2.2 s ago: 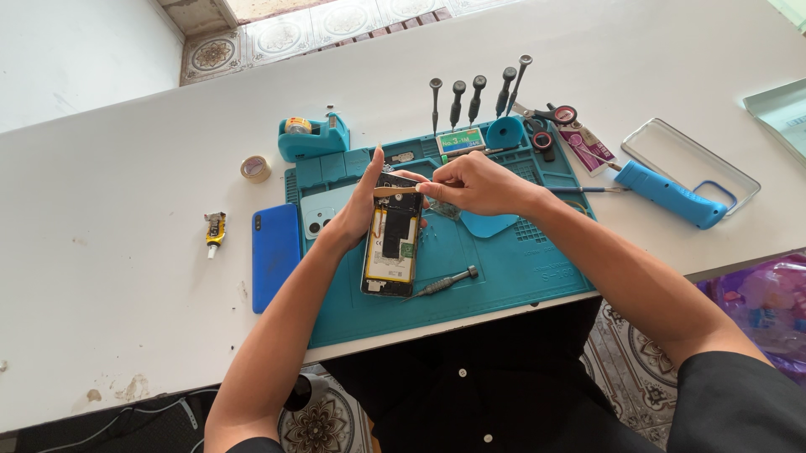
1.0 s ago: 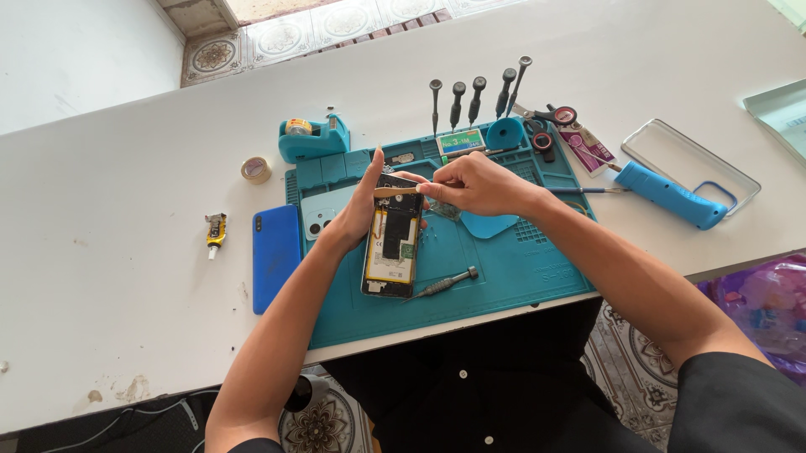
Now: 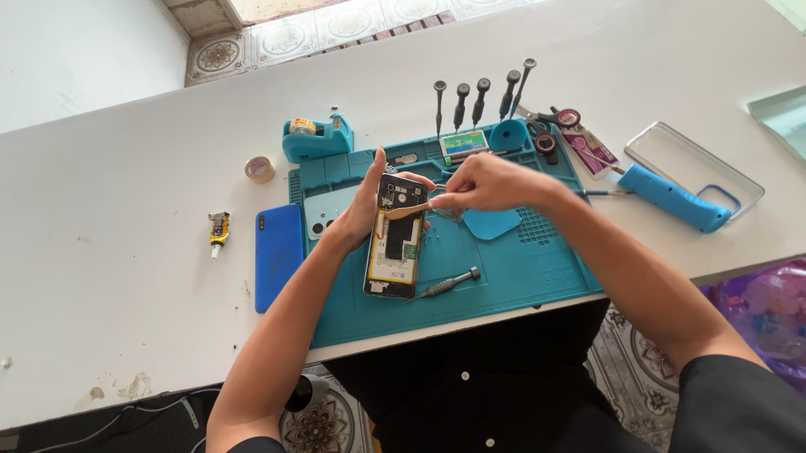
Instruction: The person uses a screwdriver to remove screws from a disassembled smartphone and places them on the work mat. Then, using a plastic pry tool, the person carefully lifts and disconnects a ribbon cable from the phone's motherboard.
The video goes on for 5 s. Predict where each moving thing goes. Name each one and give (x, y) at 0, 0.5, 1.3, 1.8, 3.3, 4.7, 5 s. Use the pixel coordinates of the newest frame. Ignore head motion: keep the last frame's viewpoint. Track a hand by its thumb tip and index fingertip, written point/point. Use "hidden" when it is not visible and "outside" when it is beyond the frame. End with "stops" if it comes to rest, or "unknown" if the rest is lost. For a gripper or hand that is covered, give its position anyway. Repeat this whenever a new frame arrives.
small wooden brush: (414, 209) (405, 245) (400, 266) (397, 275) (408, 271) (404, 239) (421, 210)
right hand: (428, 203)/(454, 213) (421, 237)/(453, 239) (423, 256)/(449, 252) (420, 265)/(437, 260) (427, 260)/(447, 257) (424, 235)/(444, 235) (437, 216)/(464, 217)

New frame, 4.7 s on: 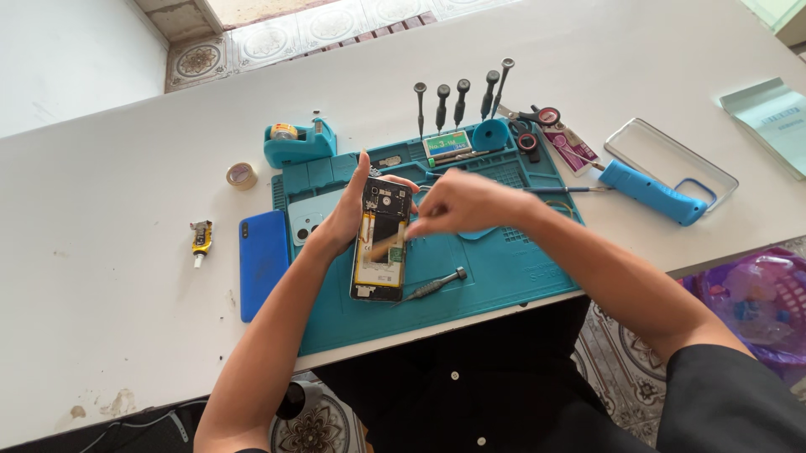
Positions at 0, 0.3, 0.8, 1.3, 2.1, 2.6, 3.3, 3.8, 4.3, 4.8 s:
small wooden brush: (392, 242) (408, 212) (404, 223) (393, 244) (404, 194) (402, 195) (391, 230) (394, 231) (396, 227) (399, 220)
right hand: (412, 237)/(432, 236) (424, 217)/(451, 218) (421, 222)/(441, 224) (411, 238)/(435, 238) (420, 195)/(458, 202) (416, 196)/(453, 204) (407, 227)/(431, 229) (407, 233)/(428, 234) (411, 228)/(433, 230) (415, 222)/(439, 224)

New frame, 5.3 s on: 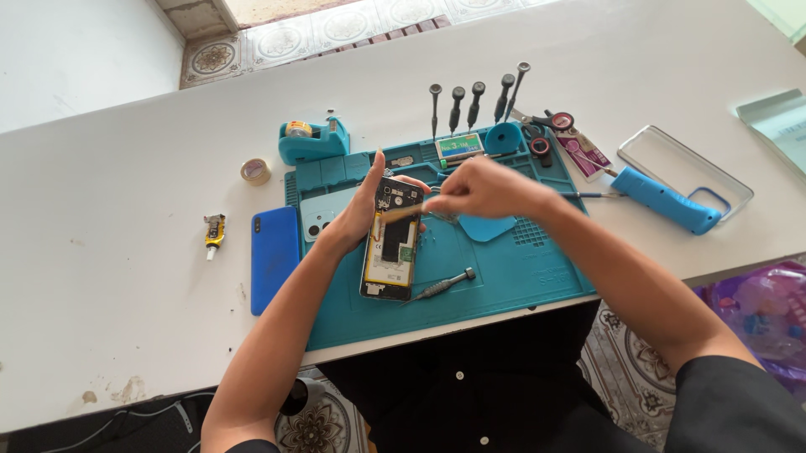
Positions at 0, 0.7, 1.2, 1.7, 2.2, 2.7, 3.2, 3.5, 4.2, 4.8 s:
small wooden brush: (409, 210) (400, 266) (401, 236) (402, 210) (405, 212) (408, 187) (410, 188) (407, 193) (408, 202) (405, 217)
right hand: (425, 212)/(448, 219) (418, 255)/(440, 253) (416, 231)/(442, 233) (417, 212)/(442, 221) (420, 210)/(450, 220) (417, 188)/(454, 203) (421, 190)/(450, 204) (419, 193)/(448, 207) (421, 203)/(449, 213) (419, 215)/(443, 224)

